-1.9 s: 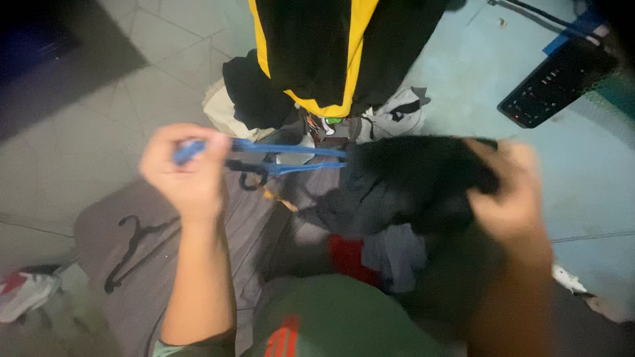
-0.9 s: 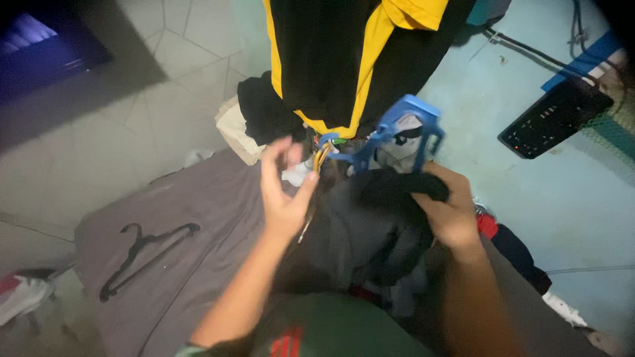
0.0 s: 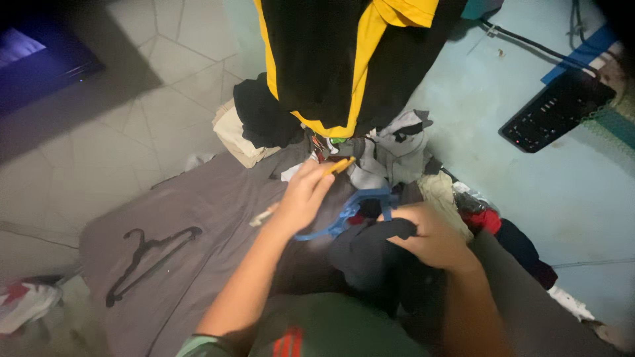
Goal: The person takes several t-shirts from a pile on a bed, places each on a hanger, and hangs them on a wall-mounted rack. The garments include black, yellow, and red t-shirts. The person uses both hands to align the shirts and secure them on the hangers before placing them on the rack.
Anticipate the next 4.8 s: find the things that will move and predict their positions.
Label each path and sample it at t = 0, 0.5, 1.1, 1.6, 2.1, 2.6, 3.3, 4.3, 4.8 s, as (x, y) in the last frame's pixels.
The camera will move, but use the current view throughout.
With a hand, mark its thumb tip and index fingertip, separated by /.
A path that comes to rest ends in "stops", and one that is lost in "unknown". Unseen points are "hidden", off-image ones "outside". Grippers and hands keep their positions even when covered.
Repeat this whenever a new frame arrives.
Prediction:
blue plastic hanger: (352, 210) (437, 152) (403, 171) (392, 201) (384, 174) (486, 155) (515, 145) (415, 199) (398, 197)
black t-shirt: (377, 258) (388, 219) (381, 224) (364, 226) (355, 244) (380, 217) (346, 226) (346, 221) (362, 231)
yellow hanger: (322, 178) (314, 207) stops
left hand: (329, 179)/(331, 168) (349, 222)/(342, 173) (346, 204)/(346, 197) (370, 211)/(369, 195) (383, 214)/(382, 192) (339, 218)/(343, 206) (381, 196)/(377, 180) (326, 139)/(332, 155) (330, 151)/(319, 162)
right hand: (393, 241)/(388, 226) (439, 200)/(431, 187) (419, 246)/(419, 231) (396, 204)/(416, 210) (376, 215)/(378, 218) (453, 183)/(469, 185) (558, 188)/(498, 185) (460, 222)/(448, 213) (427, 210)/(428, 223)

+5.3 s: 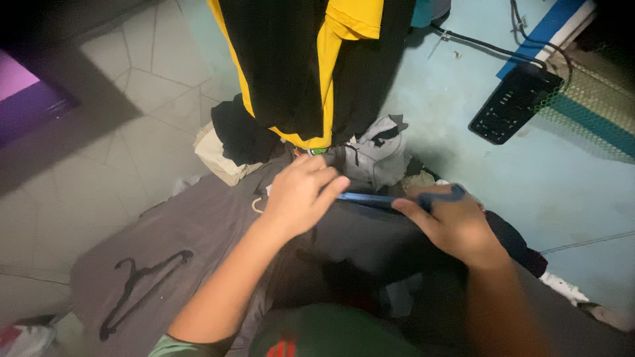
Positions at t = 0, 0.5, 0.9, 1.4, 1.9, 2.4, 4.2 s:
blue plastic hanger: (387, 201) (381, 131) (386, 110) (396, 64) outside outside hidden
black t-shirt: (362, 243) (372, 222) (354, 200) (384, 200) (365, 126) (330, 60) (300, 110)
left hand: (347, 185)/(332, 185) (352, 168)/(350, 172) (383, 168)/(377, 161) (368, 74)/(341, 59) outside outside outside
right hand: (394, 202)/(408, 204) (379, 158)/(419, 136) (370, 206)/(369, 167) (458, 138)/(443, 102) outside outside (397, 158)/(417, 131)

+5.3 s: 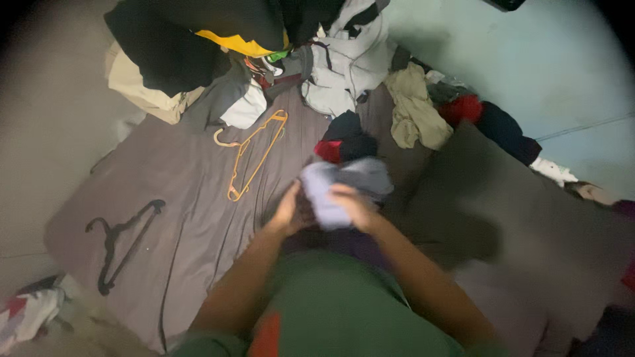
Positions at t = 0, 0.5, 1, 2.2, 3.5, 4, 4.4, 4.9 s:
yellow hanger: (255, 154) (255, 154) (255, 154) (234, 147) (254, 160) (269, 154) (260, 156) (261, 117)
lavender drawstring shorts: (342, 188) (285, 152) (281, 170) (288, 137) (299, 137) (335, 129) (316, 156) (311, 170)
left hand: (297, 184)/(315, 192) (315, 162)/(290, 129) (239, 157)/(232, 139) (248, 181)/(235, 180) (268, 192)/(271, 185) (230, 206)/(238, 199) (235, 167)/(252, 156) (326, 228)/(335, 182)
right hand: (332, 198)/(327, 191) (325, 198)/(322, 169) (325, 167)/(332, 163) (338, 109)/(332, 95) (360, 110)/(355, 104) (369, 118)/(356, 75) (307, 145)/(314, 136) (352, 92)/(356, 95)

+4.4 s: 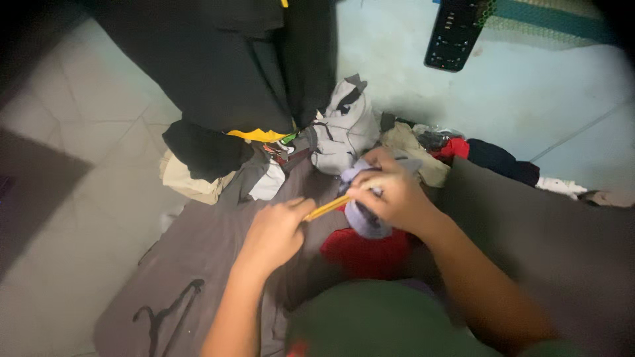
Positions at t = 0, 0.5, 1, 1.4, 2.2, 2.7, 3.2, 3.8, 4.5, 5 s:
yellow hanger: (332, 204) (328, 177) (364, 182) (337, 192) (361, 147) (373, 120) (327, 156) (343, 201) (378, 168) (347, 116)
lavender drawstring shorts: (369, 198) (382, 199) (347, 197) (342, 216) (329, 223) (303, 253) (361, 220) (359, 208) (365, 190) (343, 207)
left hand: (296, 225)/(309, 213) (380, 267)/(380, 223) (286, 232)/(268, 236) (305, 204)/(288, 195) (320, 214)/(328, 204) (325, 219)/(324, 209) (286, 230)/(277, 209) (279, 181)/(271, 183) (320, 212)/(296, 169) (317, 165)/(302, 171)
right hand: (352, 195)/(356, 187) (383, 147)/(386, 149) (393, 154)/(402, 150) (357, 173)/(371, 167) (383, 123)/(377, 138) (411, 123)/(392, 136) (390, 147)/(397, 159) (380, 202)/(379, 184) (391, 160)/(402, 157) (336, 146)/(336, 152)

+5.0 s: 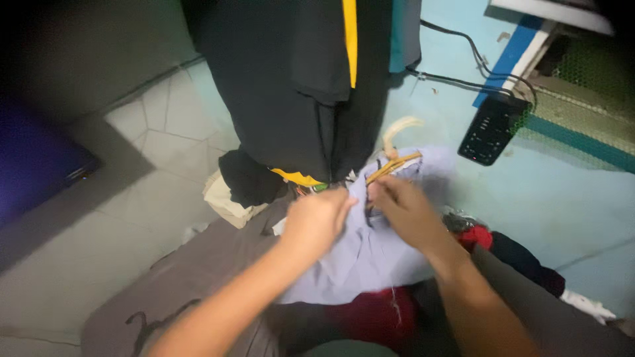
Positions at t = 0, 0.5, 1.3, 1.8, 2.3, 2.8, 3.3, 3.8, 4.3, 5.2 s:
yellow hanger: (392, 164) (399, 106) outside outside outside hidden hidden hidden hidden hidden
lavender drawstring shorts: (367, 243) (403, 203) (311, 96) (276, 22) (240, 34) (282, 105) stops
black plastic hanger: (149, 327) (149, 327) (149, 327) (149, 327) (149, 327) (149, 327) (149, 327) (149, 327) (149, 327) (159, 317)
red t-shirt: (375, 317) (375, 317) (375, 317) (375, 317) (375, 317) (375, 317) (375, 317) (375, 317) (375, 317) (348, 284)
left hand: (354, 201)/(339, 203) (332, 134)/(307, 125) outside outside outside outside (252, 43)/outside (260, 284)/(256, 271) (235, 305)/(219, 298) (205, 302)/(184, 310)
right hand: (371, 190)/(369, 196) (411, 149)/(401, 137) outside outside outside outside (253, 128)/(252, 93) (332, 248)/(329, 244) (349, 291)/(348, 287) (347, 284)/(350, 283)

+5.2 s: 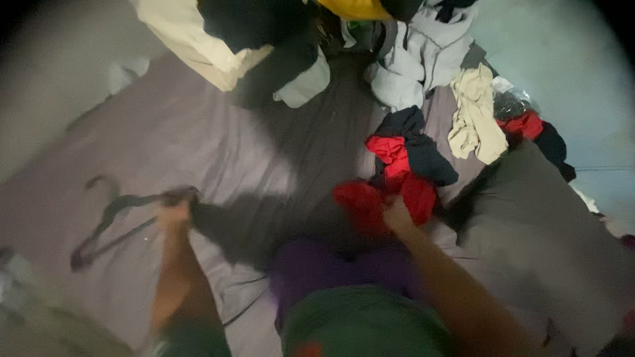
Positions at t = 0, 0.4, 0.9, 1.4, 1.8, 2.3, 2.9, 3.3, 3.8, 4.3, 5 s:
black plastic hanger: (127, 218) (251, 264) hidden hidden hidden hidden hidden hidden hidden hidden hidden
red t-shirt: (385, 203) (455, 149) (634, 227) outside (625, 221) (491, 158) (618, 309) (600, 251) (523, 270) (522, 293) (536, 321)
left hand: (189, 199)/(162, 206) (294, 229)/(291, 226) (419, 293)/(428, 273) (565, 273)/(537, 245) outside unknown
right hand: (385, 204)/(386, 200) (545, 150)/(513, 136) outside unknown

